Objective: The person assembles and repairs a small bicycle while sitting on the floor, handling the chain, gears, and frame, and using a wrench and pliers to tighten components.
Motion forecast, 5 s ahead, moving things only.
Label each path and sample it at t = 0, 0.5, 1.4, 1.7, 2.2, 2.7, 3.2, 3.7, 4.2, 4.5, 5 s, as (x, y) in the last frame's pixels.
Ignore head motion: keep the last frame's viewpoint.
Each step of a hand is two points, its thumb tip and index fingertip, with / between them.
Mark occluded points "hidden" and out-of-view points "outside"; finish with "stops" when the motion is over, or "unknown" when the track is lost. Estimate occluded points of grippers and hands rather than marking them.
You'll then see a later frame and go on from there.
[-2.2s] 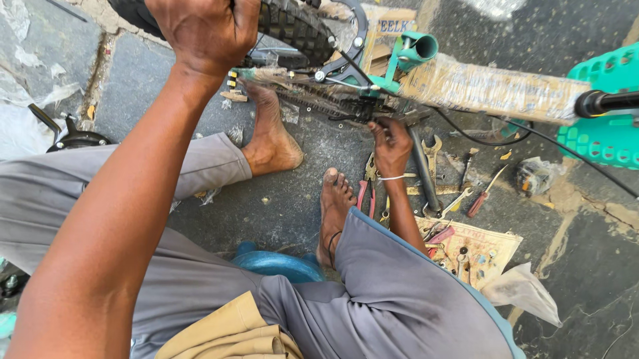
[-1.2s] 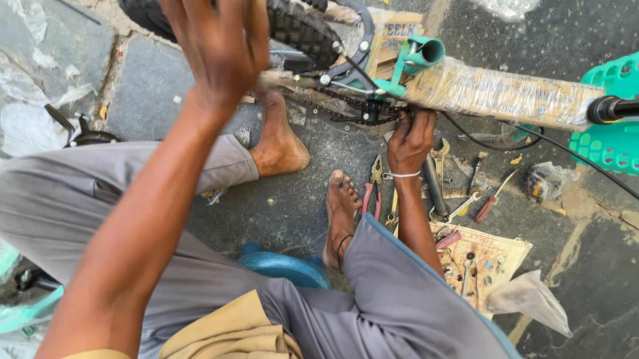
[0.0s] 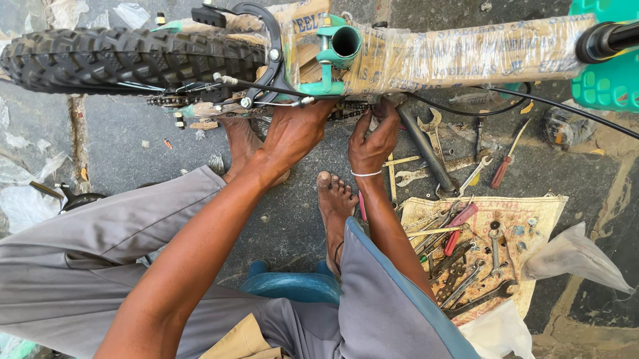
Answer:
small teal bicycle wrapped in cardboard: (347, 65) (347, 65) (347, 65) (347, 65) (347, 65) (347, 65) (341, 67) (340, 65) (338, 57) (338, 57) (348, 47)
black bicycle chain: (339, 112) (344, 109) (352, 105) (355, 105) (357, 104) (353, 100) (357, 101) (355, 103) (309, 101) (302, 104) (290, 99)
left hand: (318, 113)/(338, 92) (326, 112)/(335, 98) (334, 113)/(333, 101) (332, 112)/(330, 101) (337, 117)/(335, 103) (338, 109)/(336, 104) (341, 110)/(336, 104) (338, 111)/(336, 103) (282, 151)/(281, 139) (160, 80)/(116, 34) (161, 81)/(116, 28)
right hand: (370, 112)/(382, 100) (373, 113)/(377, 107) (366, 106)/(370, 102) (371, 102)/(376, 98) (366, 103)/(372, 95) (369, 105)/(372, 97) (369, 105)/(379, 99) (373, 106)/(377, 95) (366, 104)/(370, 97) (358, 103)/(360, 101) (317, 128)/(318, 116)

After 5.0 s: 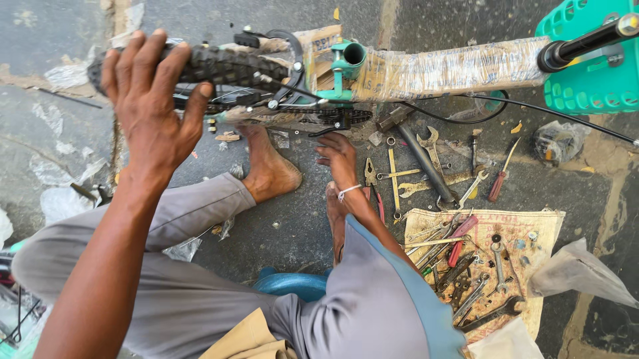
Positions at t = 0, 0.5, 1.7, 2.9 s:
small teal bicycle wrapped in cardboard: (354, 76) (373, 69) (372, 85) (369, 88)
left hand: (211, 86)/(186, 48) (187, 83)/(165, 52) (339, 67)/(340, 54) (335, 71)/(333, 56)
right hand: (328, 144)/(329, 134) (334, 122)/(328, 125) (331, 129)/(313, 133) (313, 132)/(305, 137)

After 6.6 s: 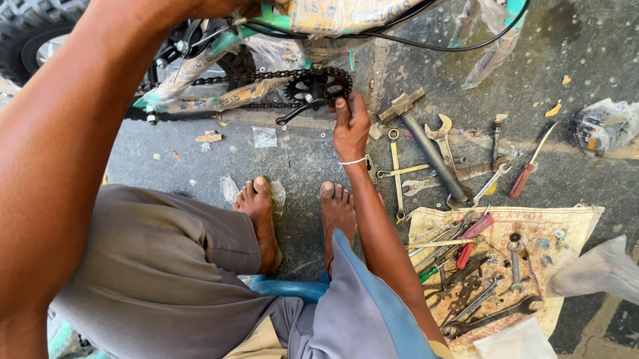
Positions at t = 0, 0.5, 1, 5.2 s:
black bicycle chain: (262, 90) (265, 91) (279, 99) (264, 97)
right hand: (339, 99)/(341, 100) (346, 99)/(349, 94) (288, 132)/(291, 133) (307, 120)/(334, 106)

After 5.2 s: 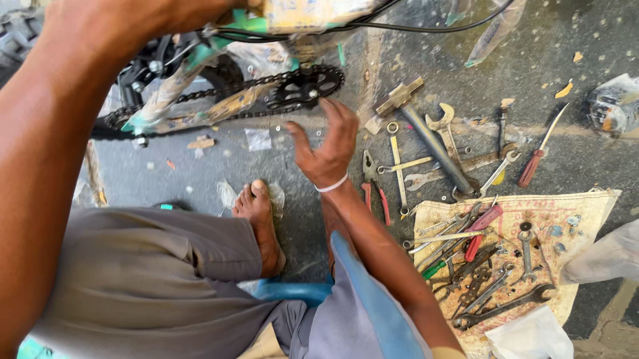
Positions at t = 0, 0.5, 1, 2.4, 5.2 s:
black bicycle chain: (250, 98) (277, 97) (274, 96) (285, 108) (275, 72)
slim steel combination wrench: (446, 237) (446, 237) (446, 237) (446, 237) (475, 198)
right hand: (299, 120)/(327, 102) (316, 102)/(327, 102) (308, 107)/(315, 110) (365, 104)/(356, 107) (452, 183)/(464, 190)

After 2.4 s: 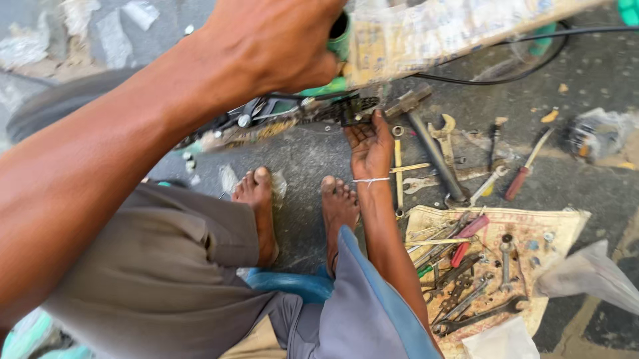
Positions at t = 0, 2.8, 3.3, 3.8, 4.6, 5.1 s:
small teal bicycle wrapped in cardboard: (349, 55) hidden (379, 25) (357, 30) (365, 30) (364, 30)
black bicycle chain: (305, 112) (304, 75) stops
slim steel combination wrench: (437, 241) (462, 210) (422, 181) (289, 175) (269, 111) (297, 110)
right hand: (379, 114)/(369, 116) (441, 194)/(451, 202) (426, 174)/(422, 171) (289, 190)/(305, 182) (258, 113)/(264, 106) (268, 111)/(283, 104)

